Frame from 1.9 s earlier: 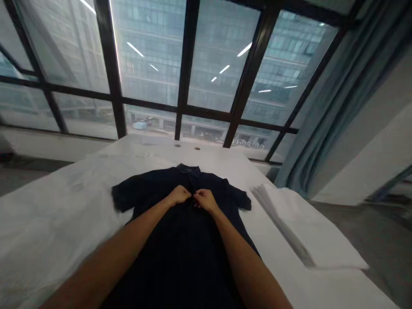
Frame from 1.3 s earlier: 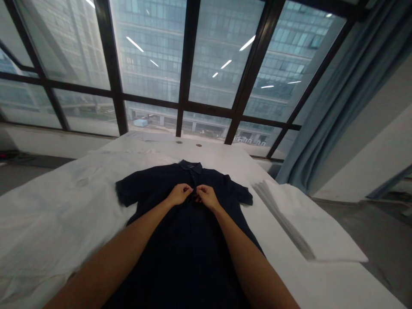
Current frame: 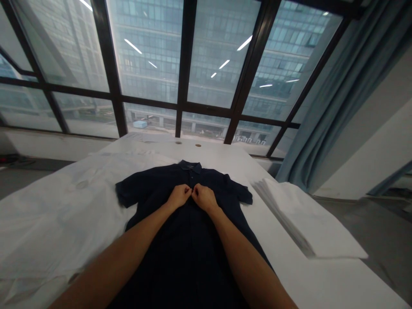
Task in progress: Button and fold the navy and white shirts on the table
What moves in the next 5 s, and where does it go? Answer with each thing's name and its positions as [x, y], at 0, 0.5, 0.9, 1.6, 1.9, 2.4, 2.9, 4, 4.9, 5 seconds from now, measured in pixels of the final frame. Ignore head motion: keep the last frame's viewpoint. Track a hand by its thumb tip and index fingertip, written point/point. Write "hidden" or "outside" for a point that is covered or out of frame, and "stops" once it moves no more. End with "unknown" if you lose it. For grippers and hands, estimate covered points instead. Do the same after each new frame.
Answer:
navy short-sleeved shirt: [189, 232] [189, 229] [186, 228] [186, 231] [187, 229] [187, 221] [187, 222] [193, 225] [193, 221] [193, 219]
left hand: [191, 190]/[191, 194] [191, 189]/[191, 192] [169, 183]/[167, 175] [135, 183]/[131, 176] [153, 194]/[152, 183] [140, 178]/[138, 175] unknown
right hand: [194, 191]/[194, 193] [195, 189]/[194, 194] [226, 184]/[228, 180] [240, 192]/[245, 189] [217, 197]/[221, 188] [226, 188]/[229, 181] [242, 191]/[246, 189] [242, 193]/[246, 187] unknown

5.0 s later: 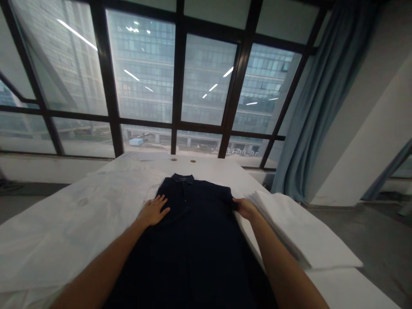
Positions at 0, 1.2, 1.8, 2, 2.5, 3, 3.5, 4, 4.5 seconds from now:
navy short-sleeved shirt: [190, 239] [185, 240] [184, 233] [184, 238] [185, 272] [184, 279] [203, 274] [205, 278] [188, 274]
left hand: [169, 209]/[167, 200] [182, 227]/[186, 213] [174, 195]/[172, 188] [172, 198]/[171, 188] [148, 237]/[141, 224] [115, 293]/[108, 297] outside/[189, 298] outside/[193, 291] outside/[190, 307]
right hand: [233, 197]/[234, 193] [201, 215]/[206, 205] [190, 196]/[197, 188] [194, 196]/[199, 188] [227, 229]/[233, 221] [243, 264]/[250, 271] [245, 261]/[248, 265] [253, 270]/[241, 251] outside/[192, 270]

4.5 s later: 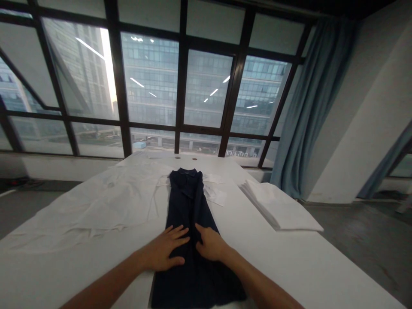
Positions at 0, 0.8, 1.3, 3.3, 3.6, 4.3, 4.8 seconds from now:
navy short-sleeved shirt: [191, 228] [191, 228] [192, 228] [189, 219] stops
left hand: [184, 265]/[192, 239] [182, 267]/[185, 270] [184, 223]/[183, 228] [180, 175]/[180, 175] [182, 181]/[181, 181] [181, 205]/[176, 192] [181, 206]/[179, 195]
right hand: [200, 244]/[194, 224] [196, 249]/[194, 230] [189, 241]/[196, 252] unknown

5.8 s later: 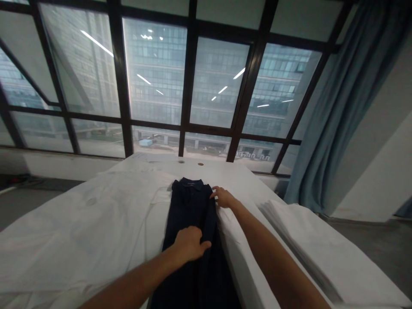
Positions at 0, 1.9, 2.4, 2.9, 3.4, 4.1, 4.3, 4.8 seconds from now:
navy short-sleeved shirt: [192, 226] [191, 274] [192, 292] outside [183, 236] [186, 235] [184, 235] [184, 238]
left hand: [210, 241]/[201, 242] outside outside outside unknown
right hand: [217, 201]/[210, 198] [218, 229]/[212, 221] outside/[216, 303] outside [200, 204]/[205, 210] [203, 216]/[205, 207] [188, 253]/[190, 232] [204, 230]/[215, 225]

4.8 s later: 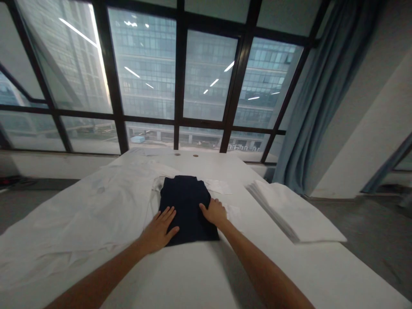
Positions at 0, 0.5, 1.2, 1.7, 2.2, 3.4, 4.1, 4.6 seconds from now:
navy short-sleeved shirt: [186, 210] [185, 211] [220, 218] [277, 188] [300, 205] [288, 206] stops
white long-sleeved shirt: [87, 216] [87, 216] [87, 216] [87, 216] [87, 216] [94, 221] [137, 222] [178, 231]
left hand: [178, 229]/[177, 213] [174, 224]/[174, 214] [175, 227]/[180, 221] [175, 229]/[179, 222] [175, 226]/[178, 220] [138, 192]/[138, 200] [226, 238]/[222, 243] [280, 263]/[278, 258]
right hand: [202, 205]/[210, 201] [198, 191]/[199, 195] [231, 196]/[228, 192] [275, 163]/[272, 164] [257, 186]/[259, 188] unknown

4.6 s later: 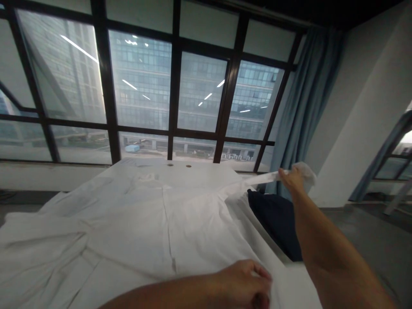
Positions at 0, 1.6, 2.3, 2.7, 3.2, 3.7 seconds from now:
white long-sleeved shirt: [164, 249] [169, 252] [174, 267] [171, 274] [175, 269] [175, 267]
left hand: [266, 282]/[265, 276] [145, 193]/[144, 198] [147, 207]/[154, 199] [145, 229]/[149, 211] [155, 204]/[157, 202] [155, 193]/[156, 194]

